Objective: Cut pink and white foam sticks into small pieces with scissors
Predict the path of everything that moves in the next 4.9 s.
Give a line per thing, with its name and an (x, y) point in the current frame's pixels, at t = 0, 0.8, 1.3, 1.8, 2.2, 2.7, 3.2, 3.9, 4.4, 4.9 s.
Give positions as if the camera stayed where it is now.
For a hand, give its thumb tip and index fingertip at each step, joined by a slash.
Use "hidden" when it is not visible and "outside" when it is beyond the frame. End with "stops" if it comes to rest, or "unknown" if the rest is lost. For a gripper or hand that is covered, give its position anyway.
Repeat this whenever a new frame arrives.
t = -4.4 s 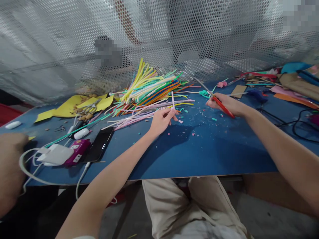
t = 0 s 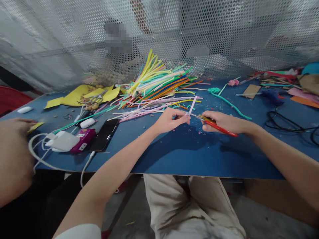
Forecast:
red and yellow handled scissors: (207, 121) (205, 120) (204, 120) (206, 109) (210, 105) (210, 105) (209, 106) (217, 100) (215, 102) (215, 102)
short pale pink fuzzy stick: (192, 108) (190, 105) (182, 101) hidden hidden hidden hidden hidden hidden hidden
small pink fuzzy stick piece: hidden hidden (186, 115) (187, 113) (193, 116) (194, 118) (194, 119) (198, 114) stops
left hand: (191, 118)/(188, 125) (190, 115)/(186, 123) (188, 115)/(186, 123) (190, 114)/(188, 121) (195, 118)/(191, 124) (197, 122)/(195, 126) (198, 122)/(195, 127) (154, 103)/(154, 105) (151, 105)/(152, 106) (156, 104)/(154, 104)
right hand: (201, 132)/(207, 126) (202, 128)/(202, 125) (202, 128)/(203, 127) (198, 117)/(203, 117) (197, 115)/(201, 113) (197, 118)/(201, 114) (196, 120)/(201, 114) (198, 114)/(208, 110) stops

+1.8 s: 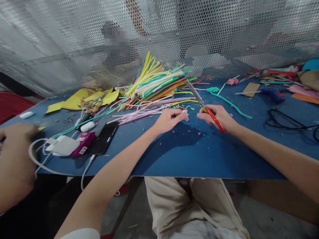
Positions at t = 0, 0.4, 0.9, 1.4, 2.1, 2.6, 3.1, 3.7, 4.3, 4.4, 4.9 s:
red and yellow handled scissors: (205, 109) (209, 106) (208, 105) (207, 106) (215, 100) (214, 102) stops
long pale pink fuzzy stick: hidden hidden hidden hidden hidden hidden hidden hidden (154, 100) (156, 100) (171, 99)
small pink fuzzy stick piece: (185, 114) (191, 116) (193, 119) (192, 119) (197, 115) stops
left hand: (189, 115)/(187, 121) (194, 119)/(190, 125) (196, 123)/(194, 127) (197, 123)/(195, 128) (153, 105)/(153, 106) (150, 107)/(151, 107) (155, 106)/(153, 106) (159, 106)/(158, 106) (154, 98)/(155, 98) (149, 94)/(150, 93) (165, 99)/(168, 97)
right hand: (197, 118)/(203, 118) (195, 116)/(200, 114) (195, 119)/(199, 114) (195, 121)/(199, 114) (197, 115)/(206, 111) stops

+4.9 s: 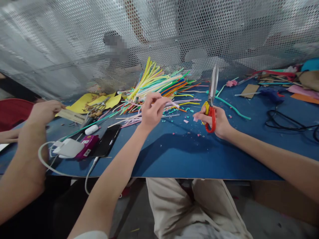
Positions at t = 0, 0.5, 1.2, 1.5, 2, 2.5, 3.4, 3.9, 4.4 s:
red and yellow handled scissors: (210, 105) (210, 105) (208, 106) (207, 107) (203, 109) (201, 111) (201, 112) (203, 109) (203, 108)
long pale pink fuzzy stick: (170, 102) (167, 51) (190, 54) (194, 78) (185, 86) (193, 66) (209, 74) (208, 79) (216, 75)
left hand: (165, 102)/(167, 100) (177, 106)/(176, 104) (188, 112)/(187, 113) (193, 118)/(193, 114) (196, 123)/(194, 110) (197, 125)/(199, 113) (195, 125)/(197, 122) (198, 124)/(197, 128) (200, 124)/(198, 128)
right hand: (195, 116)/(203, 114) (195, 116)/(203, 114) (194, 117)/(202, 113) (194, 119)/(201, 115) (193, 121)/(198, 117) (192, 124)/(197, 118) (192, 124)/(196, 120) (193, 120)/(197, 117) (193, 119)/(197, 115)

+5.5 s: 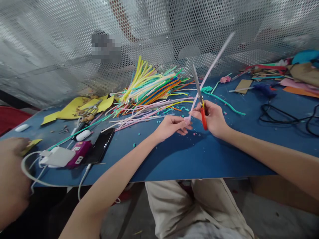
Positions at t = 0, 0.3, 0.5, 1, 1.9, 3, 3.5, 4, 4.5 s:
red and yellow handled scissors: (202, 104) (201, 106) (199, 108) (196, 109) stops
long pale pink fuzzy stick: (207, 75) (206, 68) (197, 80) (192, 81) (190, 85) (199, 81) (197, 75) stops
left hand: (191, 123)/(192, 125) (192, 123)/(192, 126) (192, 123)/(191, 127) (193, 124)/(191, 130) (194, 124)/(196, 120) (192, 123)/(194, 121) (191, 123)/(191, 123) stops
right hand: (190, 115)/(197, 110) (189, 116)/(195, 111) (189, 119)/(194, 115) (188, 123)/(192, 117) (187, 123)/(191, 117) (188, 121)/(194, 116) (188, 119)/(196, 115) stops

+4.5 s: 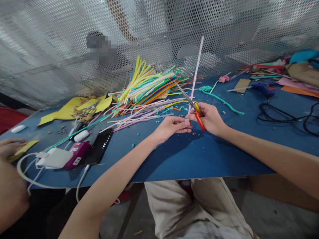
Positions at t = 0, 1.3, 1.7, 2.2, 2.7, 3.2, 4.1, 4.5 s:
red and yellow handled scissors: (195, 109) (203, 114) (200, 118) (199, 119) (197, 120) stops
long pale pink fuzzy stick: (196, 75) (189, 70) (199, 58) (203, 59) (210, 71) (193, 59) (199, 80) (203, 88)
left hand: (190, 124)/(191, 125) (181, 115)/(182, 116) (182, 116)/(183, 119) stops
right hand: (187, 118)/(196, 115) (198, 127)/(202, 118) (194, 130)/(202, 124) (194, 132)/(197, 125) (194, 133)/(195, 126) (191, 133)/(195, 126) (192, 133)/(198, 125) (193, 133)/(197, 128)

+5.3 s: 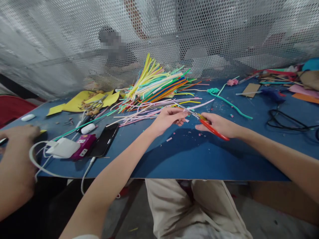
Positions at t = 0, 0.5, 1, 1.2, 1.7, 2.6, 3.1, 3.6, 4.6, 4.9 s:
red and yellow handled scissors: (202, 119) (202, 120) (202, 121) (201, 118) (223, 97) (224, 98) (225, 98) (229, 96) (214, 104) (209, 107)
long pale pink fuzzy stick: (202, 105) (206, 107) (206, 107) (207, 115) (207, 115) (207, 115) (207, 115) (207, 115) (216, 69) (219, 78)
small pink fuzzy stick piece: (185, 114) (186, 113) (187, 113) (187, 112) (187, 120) (186, 120) (186, 120) (186, 120) hidden hidden
small pink fuzzy stick piece: (169, 139) (169, 139) (169, 139) (169, 139) (169, 139) (174, 134) (182, 120) (182, 122) hidden hidden
left hand: (189, 115)/(188, 116) (190, 115)/(190, 117) (190, 115)/(190, 117) (189, 115)/(190, 117) (185, 120)/(186, 118) (172, 139)/(169, 141) (179, 120)/(178, 121) (183, 115)/(181, 115) (195, 114)/(191, 117) (197, 119)/(192, 122)
right hand: (196, 131)/(205, 126) (196, 131)/(203, 126) (197, 132)/(204, 128) (197, 128)/(204, 125) (210, 103)/(219, 107) (212, 102)/(216, 110) (213, 101)/(220, 109) (218, 98)/(214, 105) (202, 112)/(201, 114) (199, 117)/(199, 118)

